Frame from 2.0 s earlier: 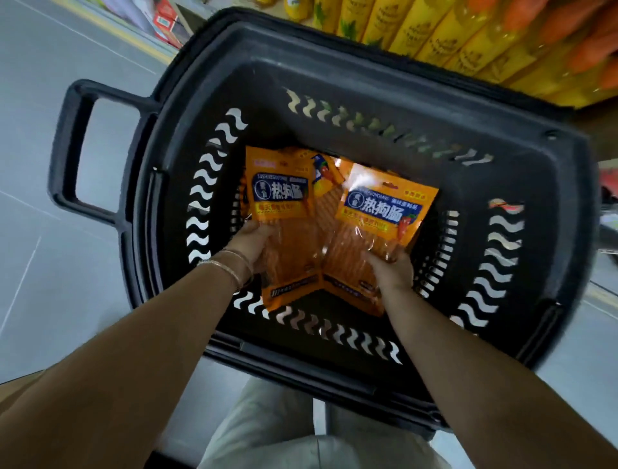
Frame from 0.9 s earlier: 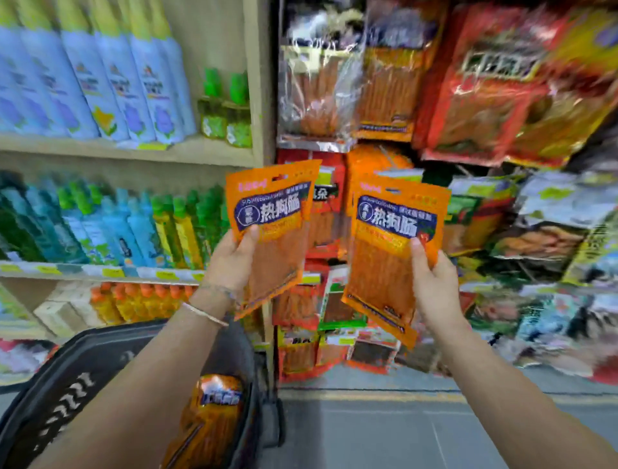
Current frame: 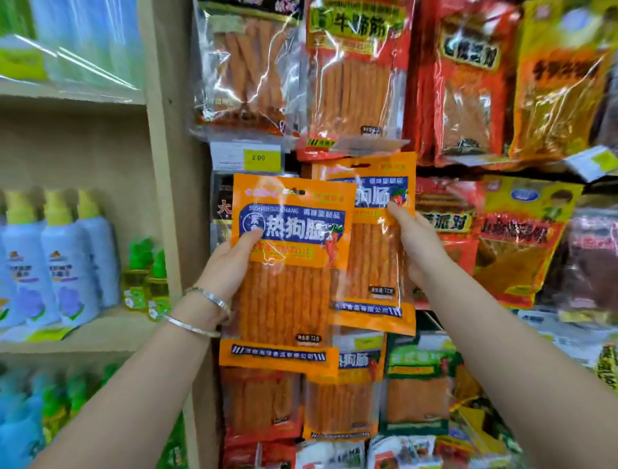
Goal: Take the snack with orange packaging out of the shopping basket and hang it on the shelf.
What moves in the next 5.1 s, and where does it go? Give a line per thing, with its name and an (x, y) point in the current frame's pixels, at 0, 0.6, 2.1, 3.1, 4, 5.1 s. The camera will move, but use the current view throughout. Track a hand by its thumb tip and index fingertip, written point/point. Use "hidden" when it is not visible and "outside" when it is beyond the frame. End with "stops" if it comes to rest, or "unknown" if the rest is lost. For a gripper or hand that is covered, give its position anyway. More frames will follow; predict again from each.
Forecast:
orange snack packet: (288, 274) (309, 271) (297, 265) (352, 239) (345, 235) (345, 235)
left hand: (264, 227)/(271, 239) (295, 224)/(297, 238) (276, 223)/(279, 231) (338, 187)/(325, 138) (333, 278)/(328, 235) outside
right hand: (384, 203)/(376, 208) (383, 209)/(373, 215) (383, 188)/(381, 196) (384, 175)/(378, 187) (355, 276)/(358, 237) outside

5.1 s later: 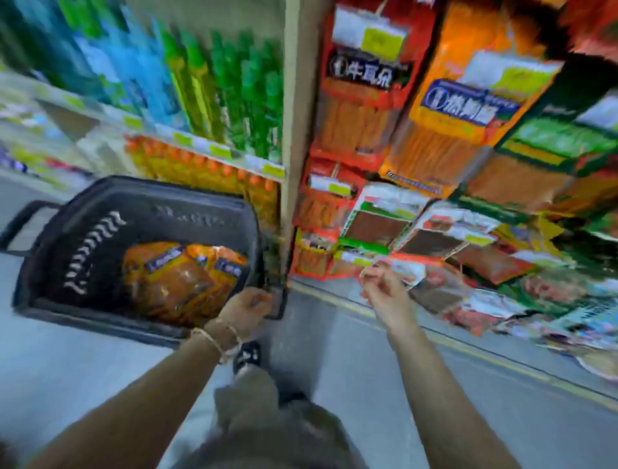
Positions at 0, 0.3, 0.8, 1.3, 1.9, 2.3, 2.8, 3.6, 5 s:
orange snack packet: (176, 276) (176, 276) (176, 276) (176, 276) (170, 281) (164, 292) (153, 269) (260, 153) outside
orange snack packet: (220, 282) (220, 282) (220, 282) (220, 282) (220, 282) (227, 288) (214, 268) (341, 197) outside
left hand: (264, 306)/(270, 304) (173, 345)/(181, 343) (124, 273)/(127, 269) (144, 288)/(148, 290) (153, 275)/(155, 273) (150, 281)/(153, 283) (136, 243)/(141, 264) (218, 112)/(228, 121) outside
right hand: (362, 285)/(359, 278) (255, 336)/(252, 330) (185, 276)/(191, 273) (192, 278)/(214, 270) (185, 274)/(188, 278) (222, 287)/(245, 291) (207, 267)/(211, 268) (366, 187)/(353, 207) outside

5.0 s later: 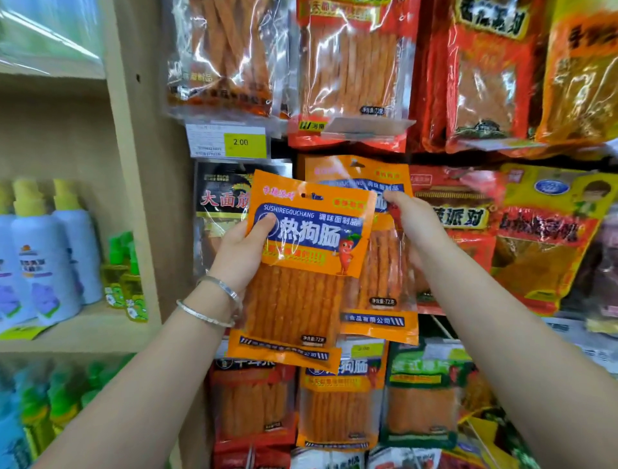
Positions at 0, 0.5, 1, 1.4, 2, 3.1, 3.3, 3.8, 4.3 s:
orange snack packet: (302, 271) (331, 266) (357, 249) (354, 246) (340, 231) (340, 231) (340, 231) hidden hidden
orange snack packet: (375, 250) (362, 236) hidden hidden hidden hidden hidden hidden hidden
left hand: (272, 212)/(280, 226) (307, 208)/(314, 215) (326, 179)/(322, 122) (329, 186)/(321, 137) (329, 295)/(319, 247) outside outside outside outside
right hand: (381, 191)/(373, 199) (393, 184)/(373, 209) (397, 154)/(390, 182) (389, 164)/(386, 183) (365, 278)/(374, 234) (337, 433)/(334, 416) outside outside outside

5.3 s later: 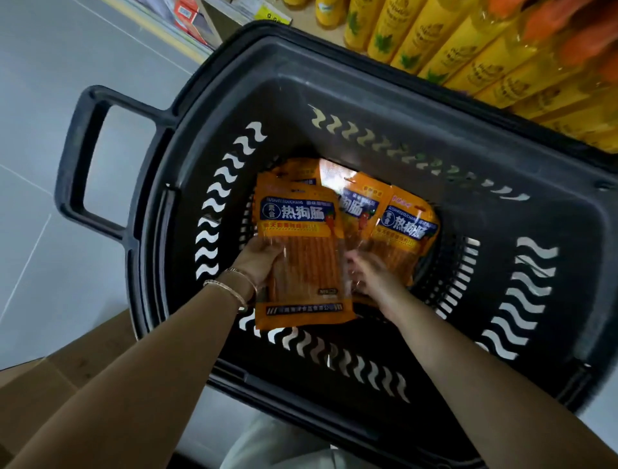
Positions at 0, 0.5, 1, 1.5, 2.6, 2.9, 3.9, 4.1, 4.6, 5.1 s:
orange snack packet: (301, 251) (288, 245) (311, 246) outside hidden hidden hidden hidden hidden hidden
orange snack packet: (357, 220) (355, 232) (433, 289) outside hidden hidden hidden hidden hidden hidden
left hand: (281, 241)/(285, 244) (274, 236)/(271, 238) (308, 255)/(301, 244) unknown
right hand: (350, 250)/(347, 252) (352, 235)/(359, 236) (449, 295)/(445, 302) unknown

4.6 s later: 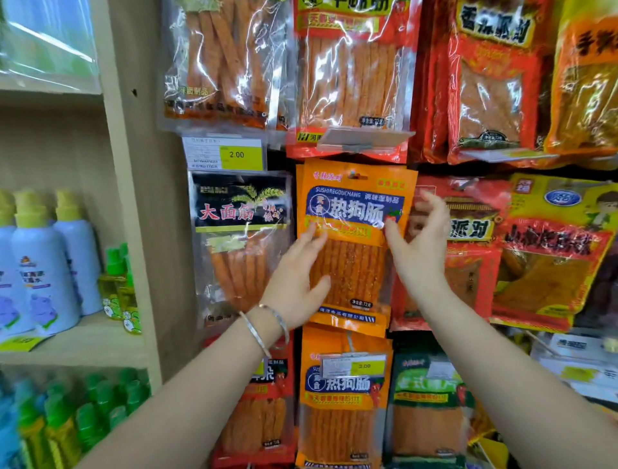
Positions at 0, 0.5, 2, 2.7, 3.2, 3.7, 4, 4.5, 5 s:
orange snack packet: (351, 247) (342, 232) hidden hidden hidden hidden hidden hidden hidden
left hand: (329, 273)/(326, 227) (331, 293)/(319, 248) outside outside outside outside outside outside outside
right hand: (390, 218)/(413, 196) (360, 269)/(359, 233) outside outside outside outside outside outside outside

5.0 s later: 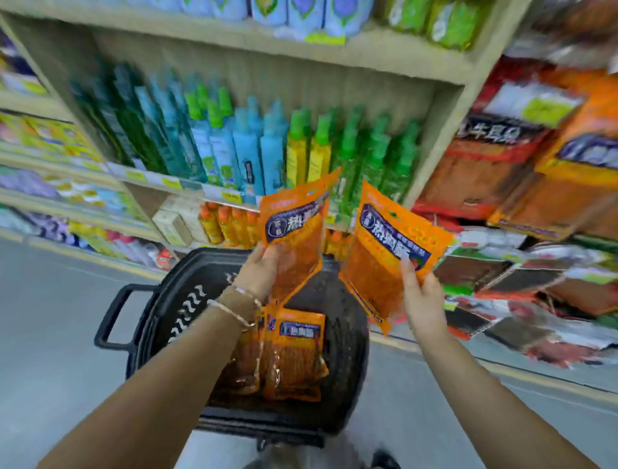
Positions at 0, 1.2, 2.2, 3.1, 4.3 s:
orange snack packet: (295, 242) outside outside outside outside
orange snack packet: (388, 256) outside outside hidden hidden
left hand: (275, 247)/(276, 241) outside outside outside outside
right hand: (400, 260)/(395, 276) outside outside outside outside

